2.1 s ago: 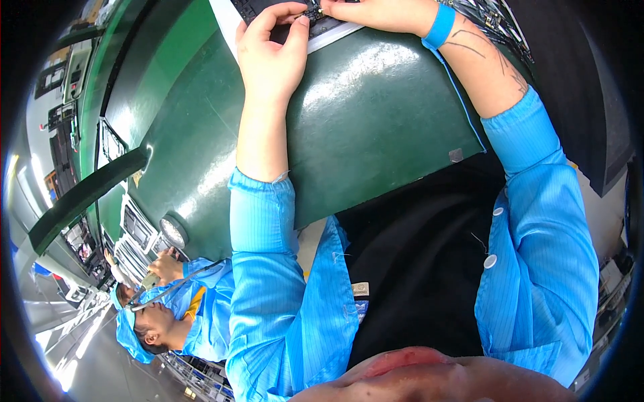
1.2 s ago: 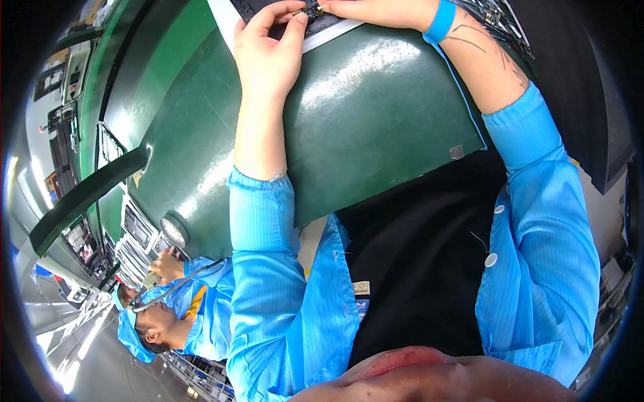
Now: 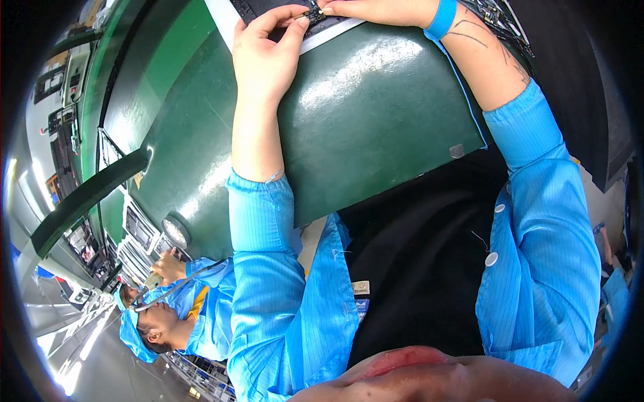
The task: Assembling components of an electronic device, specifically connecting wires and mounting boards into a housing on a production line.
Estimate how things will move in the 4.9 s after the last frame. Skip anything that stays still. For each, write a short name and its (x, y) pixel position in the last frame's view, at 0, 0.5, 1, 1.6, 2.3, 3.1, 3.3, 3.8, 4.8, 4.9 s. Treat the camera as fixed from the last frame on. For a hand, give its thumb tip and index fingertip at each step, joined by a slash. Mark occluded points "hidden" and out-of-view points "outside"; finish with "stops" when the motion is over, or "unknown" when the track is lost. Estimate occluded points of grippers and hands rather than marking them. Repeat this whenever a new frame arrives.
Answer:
black device housing with white protective sheet: (282, 8) (282, 8) (282, 8) (282, 8) (282, 8) (282, 8) (282, 8) (274, 18) (242, 19) (240, 22)
small circuit board with ribbon cable: (315, 15) (315, 17) (308, 18) (303, 20) (285, 23) (316, 29) (314, 31) (307, 30) (285, 30) (282, 29)
left hand: (307, 20)/(304, 10) (306, 23)/(303, 14) (299, 24)/(297, 16) (292, 26)/(291, 19) (290, 25)/(288, 16) (292, 21)/(289, 16) (273, 23)/(259, 9) (264, 23)/(244, 11) (221, 28)/(210, 31) (220, 26)/(207, 30)
right hand: (332, 9)/(329, 4) (331, 11)/(329, 6) (324, 9)/(321, 4) (315, 17)/(312, 11) (314, 19)/(315, 12) (322, 20)/(333, 10) (320, 21)/(329, 11) (317, 20)/(324, 8) (284, 22)/(291, 11) (281, 22)/(288, 9)

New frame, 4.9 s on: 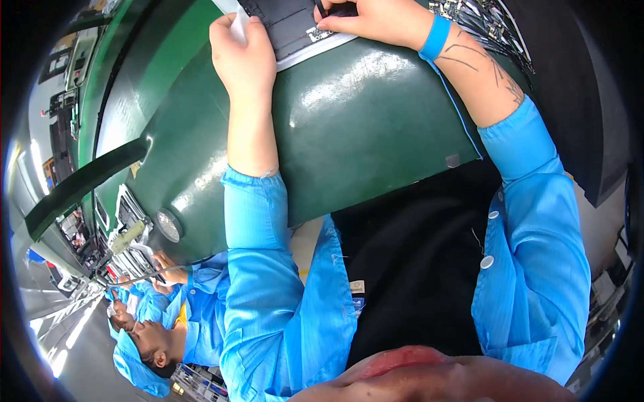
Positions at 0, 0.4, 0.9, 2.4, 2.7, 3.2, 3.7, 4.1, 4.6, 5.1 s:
black device housing with white protective sheet: (285, 18) outside outside outside stops
small circuit board with ribbon cable: (318, 33) (322, 27) (312, 21) outside outside outside outside hidden hidden hidden
left hand: (255, 19)/(238, 21) (255, 15)/(236, 13) (242, 20)/(227, 19) (318, 17)/outside (305, 18)/(287, 1) (365, 46)/(349, 11) (340, 32)/(337, 24) (335, 18)/(332, 14) (325, 14)/(322, 10) (311, 13)/(309, 9)
right hand: (328, 27)/(336, 14) (320, 13)/outside (348, 3)/outside (340, 25)/outside (334, 27)/outside (361, 34)/(340, 6) (342, 28)/(340, 14) (337, 19)/(330, 7) (336, 22)/(327, 5) outside

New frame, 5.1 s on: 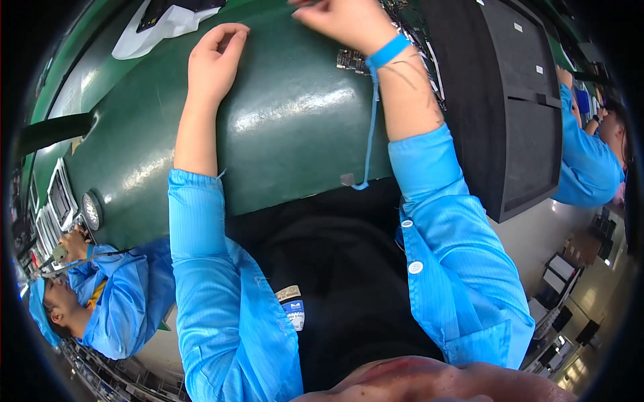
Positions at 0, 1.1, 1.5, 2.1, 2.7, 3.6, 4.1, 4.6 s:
right hand: (303, 9)/outside outside (256, 37)/(241, 18) (252, 36)/(253, 30) (255, 42)/(257, 37) (256, 43)/(257, 36) (261, 42)/(259, 32) (255, 45)/(253, 36)

